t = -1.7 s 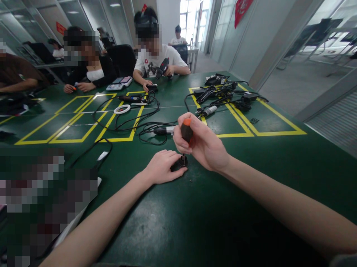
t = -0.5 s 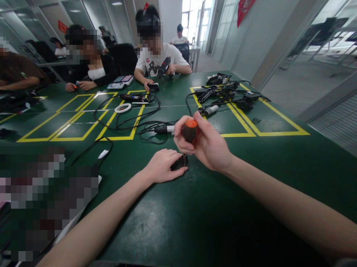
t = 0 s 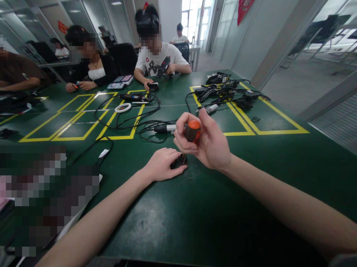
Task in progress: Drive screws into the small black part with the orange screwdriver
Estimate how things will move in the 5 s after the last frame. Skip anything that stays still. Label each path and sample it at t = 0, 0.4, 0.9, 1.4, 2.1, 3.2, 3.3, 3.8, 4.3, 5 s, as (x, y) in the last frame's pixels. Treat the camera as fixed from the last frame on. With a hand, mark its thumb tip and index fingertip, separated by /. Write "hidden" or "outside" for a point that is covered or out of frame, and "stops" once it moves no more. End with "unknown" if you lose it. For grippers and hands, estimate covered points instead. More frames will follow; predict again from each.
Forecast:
orange and black screwdriver: (192, 133) (192, 133) (195, 132) (194, 131) (194, 137) (186, 134) (188, 135) (186, 131) (180, 142) (193, 137)
right hand: (194, 103)/(183, 135) (195, 100)/(184, 136) (198, 99)/(185, 131) (201, 101)/(188, 130) (197, 108)/(187, 142) (191, 112)/(181, 138) (190, 108)/(182, 143) (189, 106)/(175, 121) (179, 127)/(171, 134) (177, 128)/(170, 121)

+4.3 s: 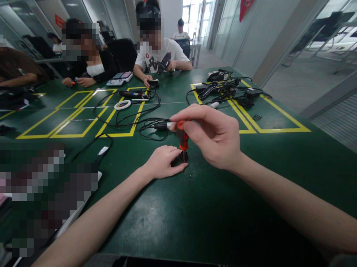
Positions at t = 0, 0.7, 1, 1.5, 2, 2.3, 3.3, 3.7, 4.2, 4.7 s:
orange and black screwdriver: (182, 138) (196, 133) (189, 133) (188, 129) (198, 130) (192, 127) (189, 128) (190, 128) stops
right hand: (182, 123)/(172, 130) (179, 125)/(171, 117) (186, 120)/(176, 115) (192, 113)/(183, 120) (199, 100)/(194, 127) (196, 100)/(189, 126) (196, 106)/(185, 126) (196, 108)/(185, 125) (197, 102)/(186, 128) (204, 99)/(184, 132)

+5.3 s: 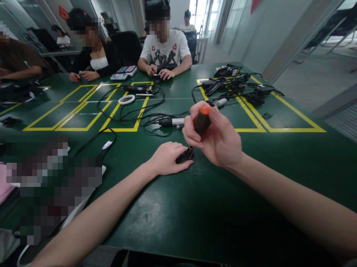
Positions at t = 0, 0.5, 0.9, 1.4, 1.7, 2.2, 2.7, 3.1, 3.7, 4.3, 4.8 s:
right hand: (213, 98)/(196, 121) (212, 95)/(195, 124) (212, 97)/(197, 121) (212, 96)/(194, 125) (212, 98)/(197, 121) (214, 92)/(194, 124) (220, 87)/(199, 125) (223, 88)/(201, 125) (223, 88)/(201, 129) (226, 92)/(199, 123) (221, 92)/(200, 126)

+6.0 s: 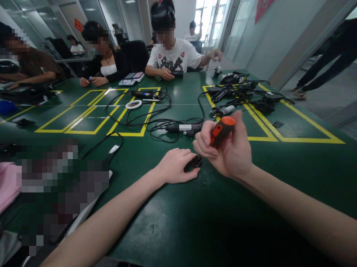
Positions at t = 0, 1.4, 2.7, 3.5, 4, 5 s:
orange and black screwdriver: (220, 134) (218, 133) (207, 118) (203, 128) (204, 127) (207, 130)
small black part: (194, 163) (198, 161) (203, 161) stops
left hand: (198, 170)/(194, 163) (187, 143)/(191, 137) (214, 120)/(218, 119) (213, 129)/(214, 128) (216, 129)/(223, 127) (214, 128)/(227, 120)
right hand: (245, 100)/(212, 145) (229, 101)/(208, 144) (195, 166)/(191, 156) stops

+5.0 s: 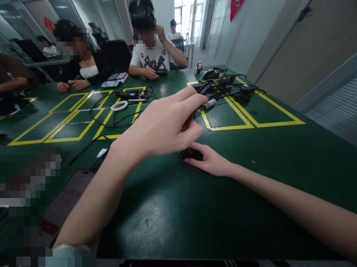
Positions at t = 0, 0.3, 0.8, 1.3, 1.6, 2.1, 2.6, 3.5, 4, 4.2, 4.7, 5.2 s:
orange and black screwdriver: (188, 123) (187, 124) (185, 125) (183, 128) (182, 126) (182, 127) (183, 126) (186, 124) (185, 125) (184, 123) (184, 127) (184, 127)
left hand: (192, 120)/(204, 113) (198, 118)/(195, 117) (192, 122)/(200, 122) (187, 126)/(204, 124) (189, 124)/(198, 121) (187, 125)/(199, 123) (186, 124)/(196, 123) (194, 124)/(205, 118) (190, 123)/(198, 121) (193, 122)/(192, 119) (190, 122)/(199, 123) (189, 123)/(200, 123)

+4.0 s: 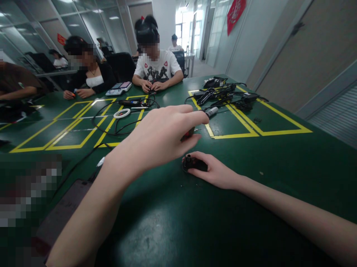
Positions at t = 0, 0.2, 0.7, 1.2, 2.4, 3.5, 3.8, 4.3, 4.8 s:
orange and black screwdriver: (189, 134) (188, 133) (188, 137) (188, 137) (190, 139) stops
left hand: (194, 133)/(202, 130) (197, 132)/(196, 129) (194, 132)/(203, 132) (193, 132)/(204, 132) (194, 137)/(205, 137) (196, 135)/(210, 135) stops

